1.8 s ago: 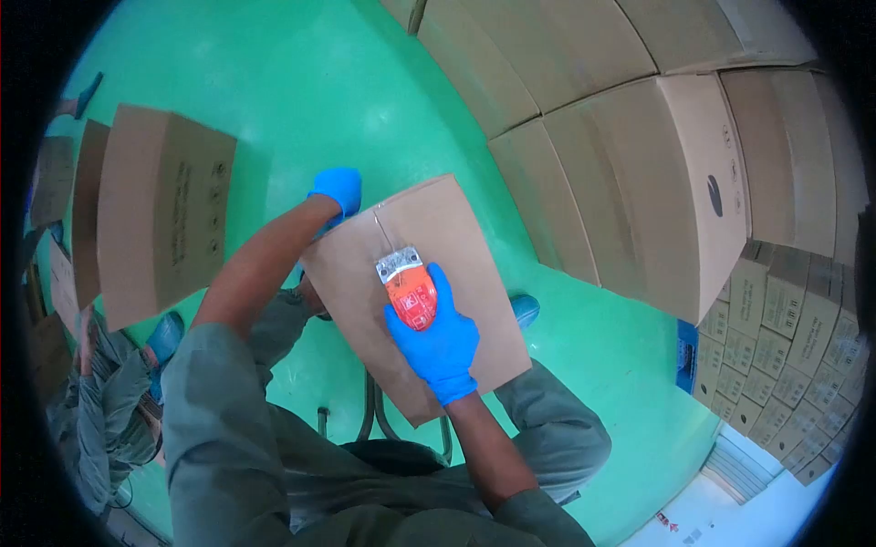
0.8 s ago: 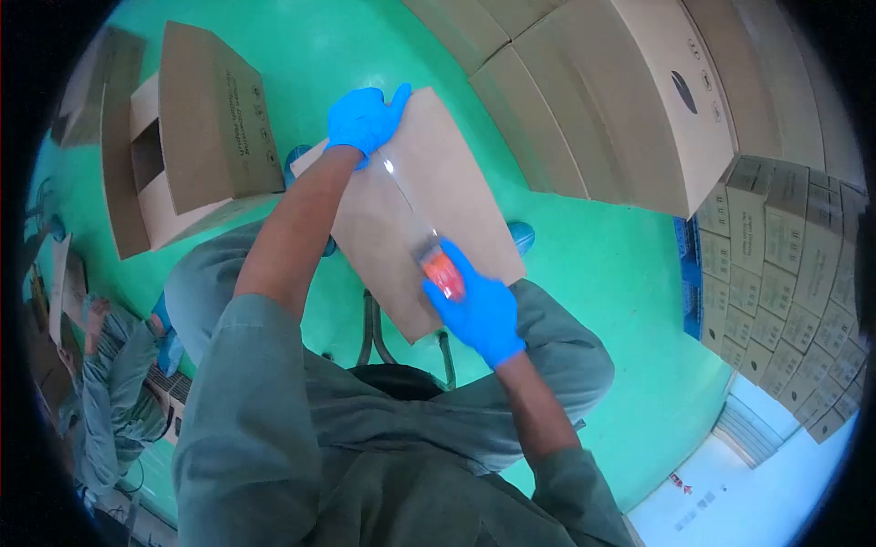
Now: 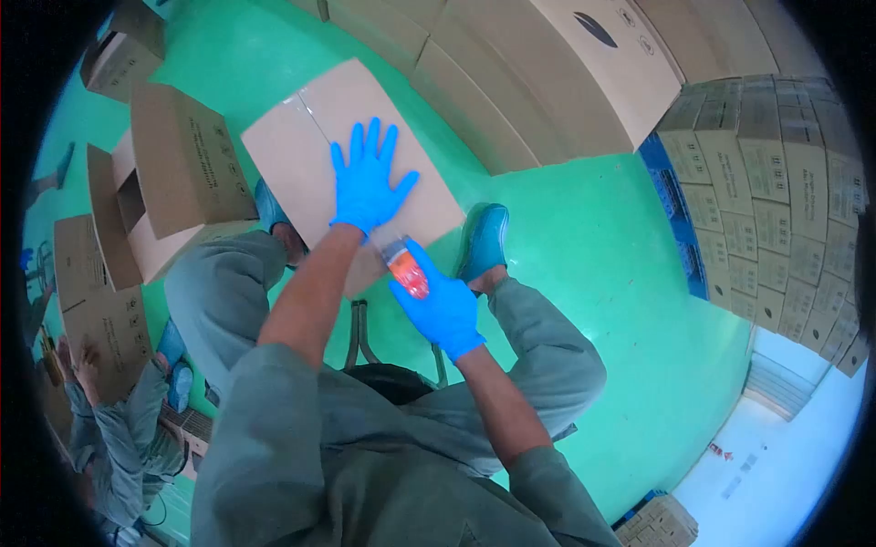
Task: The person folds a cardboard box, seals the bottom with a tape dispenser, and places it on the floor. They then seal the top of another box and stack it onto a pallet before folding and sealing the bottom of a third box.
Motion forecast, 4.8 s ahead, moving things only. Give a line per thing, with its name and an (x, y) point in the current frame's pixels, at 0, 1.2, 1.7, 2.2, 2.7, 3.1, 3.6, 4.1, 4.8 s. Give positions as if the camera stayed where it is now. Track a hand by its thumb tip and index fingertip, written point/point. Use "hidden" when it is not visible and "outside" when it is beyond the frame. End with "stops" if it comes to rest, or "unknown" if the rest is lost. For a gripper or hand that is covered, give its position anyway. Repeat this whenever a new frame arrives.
orange tape dispenser: (405, 269) (427, 255) (384, 258) (413, 268) (787, 305) (715, 153) (714, 227) (651, 326) (473, 243)
brown cardboard box: (352, 175) (370, 175) (347, 178) (326, 138) (814, 108) (679, 27) (638, 16) stops
brown cardboard box: (171, 181) (171, 181) (171, 181) (171, 181) (171, 181) (171, 181) (144, 191) (216, 119) (364, 231)
left hand: (413, 175)/(393, 128) (423, 165)/(408, 119) (423, 152)/(402, 110) (184, 1)/(177, 13) unknown
right hand: (398, 290)/(416, 243) (424, 260)/(456, 254) (383, 253)/(407, 244) (407, 261)/(405, 236) (761, 298)/(774, 273) (713, 145)/(718, 127) (721, 247)/(742, 225) (645, 340)/(669, 306) (466, 241)/(482, 224)

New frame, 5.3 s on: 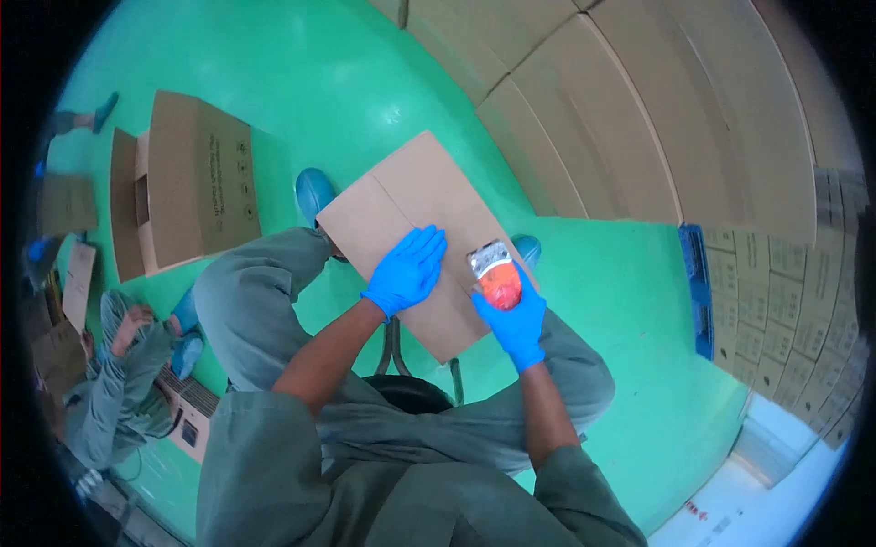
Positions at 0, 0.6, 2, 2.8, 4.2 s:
orange tape dispenser: (495, 276) (467, 296) (398, 206) (409, 218) (484, 318)
left hand: (437, 267)/(441, 242) (434, 264)/(440, 238) (373, 192)/(366, 191) (399, 139)/(379, 161) unknown
right hand: (478, 297)/(505, 266) (447, 317)/(475, 278) (382, 223)/(424, 182) (395, 238)/(431, 196) (475, 330)/(493, 313)

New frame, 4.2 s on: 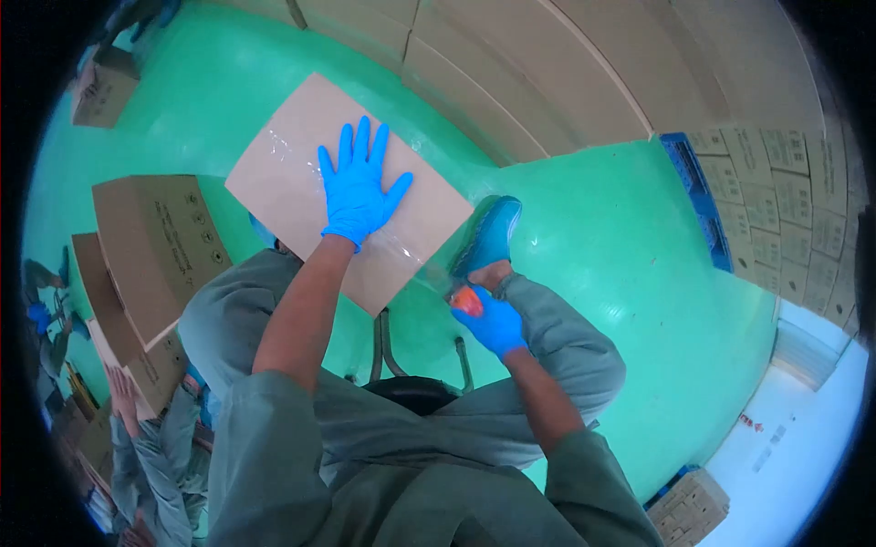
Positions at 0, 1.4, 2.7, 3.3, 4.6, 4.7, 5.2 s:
orange tape dispenser: (463, 297) (406, 276) hidden hidden (586, 377) (617, 339) (506, 241)
brown cardboard box: (162, 253) (162, 253) (162, 253) (162, 253) (372, 202) (395, 223) (380, 238)
right hand: (455, 313)/(473, 288) (402, 271)/(406, 261) unknown

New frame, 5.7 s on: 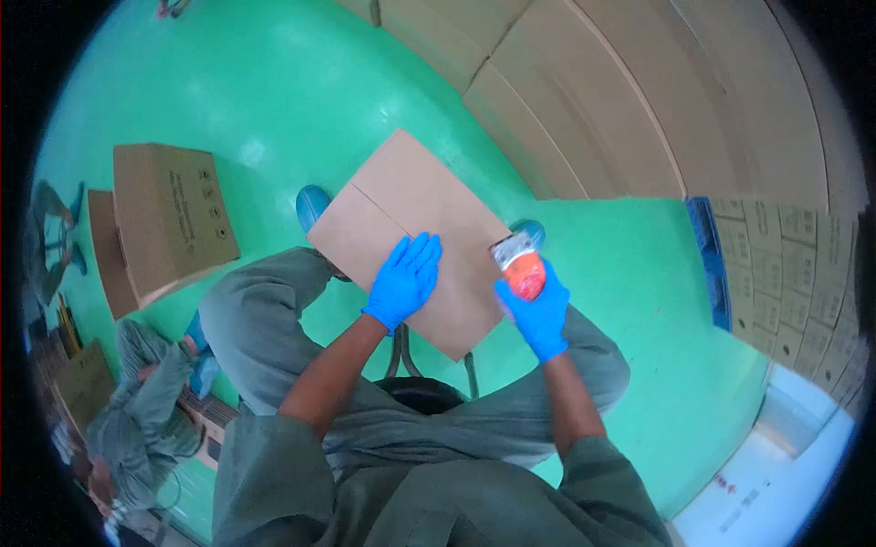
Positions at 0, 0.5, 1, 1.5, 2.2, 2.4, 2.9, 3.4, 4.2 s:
orange tape dispenser: (520, 268) (468, 296) (469, 292) (404, 237) (394, 222) (395, 222) (393, 221) (502, 319) (501, 323)
left hand: (432, 270)/(437, 245) (429, 277)/(437, 246) (447, 253)/(451, 267) (298, 125)/(296, 137) (362, 185)/(349, 188) (366, 161)/(370, 180) (383, 141)/(371, 171) (385, 128)/(369, 149) unknown
right hand: (498, 285)/(526, 261) (451, 318)/(474, 274) (450, 313)/(474, 274) (392, 259)/(420, 228) (379, 239)/(409, 212) (382, 238)/(414, 200) (392, 227)/(410, 197) (504, 324)/(517, 302) (503, 328)/(514, 308)

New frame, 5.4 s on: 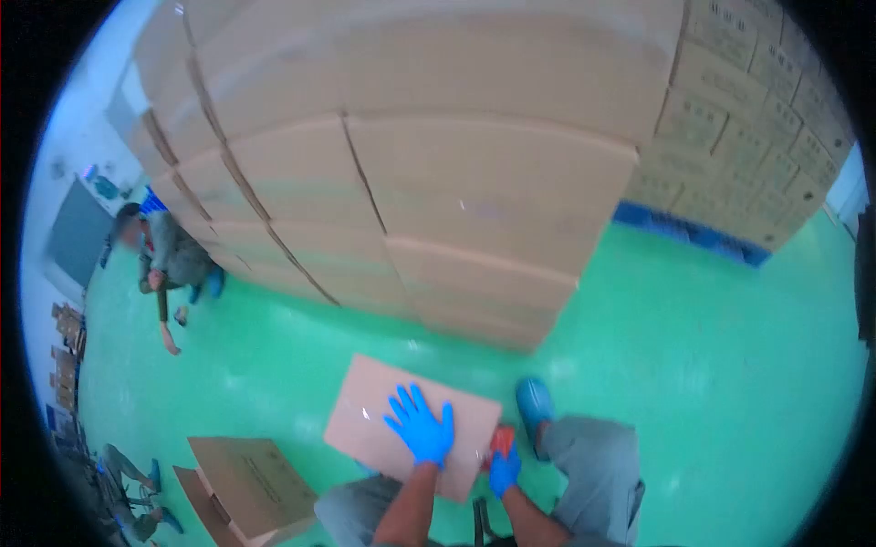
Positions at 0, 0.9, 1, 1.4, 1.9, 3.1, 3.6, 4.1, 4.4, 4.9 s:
orange tape dispenser: (501, 443) (512, 472) (526, 476) hidden hidden (800, 172) (481, 482) (505, 482) (530, 439) (487, 442)
brown cardboard box: (413, 425) (390, 417) (352, 391) hidden hidden outside outside outside outside hidden
brown cardboard box: (246, 490) (246, 490) (246, 490) (246, 490) hidden (228, 470) (242, 487) (357, 438) (428, 465) (421, 473)
left hand: (447, 406)/(410, 387) (321, 460)/(259, 430) (275, 532)/(180, 471) unknown
right hand: (494, 449)/(506, 435) (508, 470)/(504, 452) (525, 480)/(515, 465) unknown

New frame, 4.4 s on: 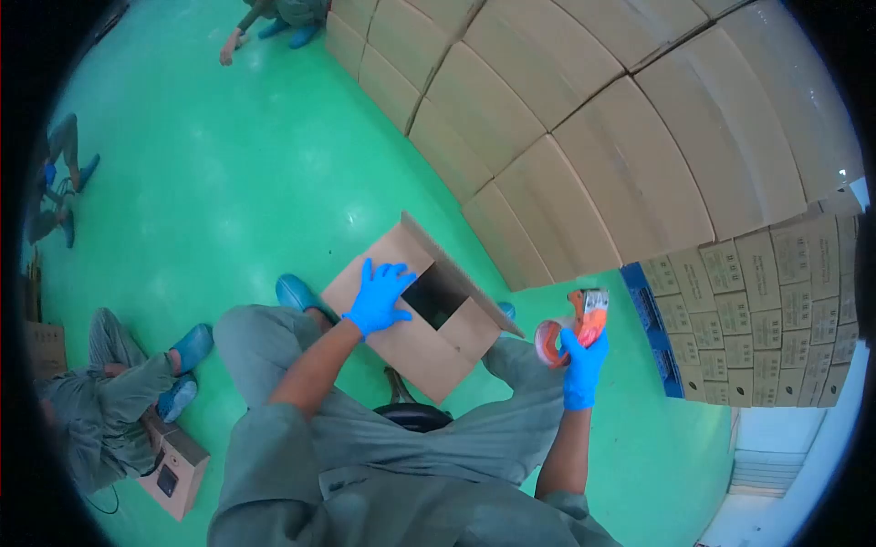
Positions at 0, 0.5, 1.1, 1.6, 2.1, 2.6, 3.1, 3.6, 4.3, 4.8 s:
orange tape dispenser: (574, 325) (492, 319) (444, 329) (446, 330) (404, 286) (397, 278) (398, 274) (464, 345) (436, 302) (454, 352)
brown cardboard box: (418, 308) (405, 310) (414, 306) (412, 308) (409, 304) (414, 310) (410, 305) (415, 308) (410, 282) (407, 263)
left hand: (411, 321)/(409, 291) (401, 321)/(420, 298) (412, 319)/(424, 298) (435, 304)/(438, 314) (342, 206)/(336, 216) (364, 266)/(356, 270) (396, 231)/(375, 252) (394, 231)/(376, 231) unknown
right hand: (567, 329)/(583, 318) (481, 325)/(496, 316) (433, 343)/(451, 316) (434, 348)/(451, 317) (396, 299)/(418, 279) (386, 289)/(407, 276) (398, 272)/(409, 265) (461, 340)/(471, 337) (438, 302)/(447, 299) (452, 348)/(459, 356)

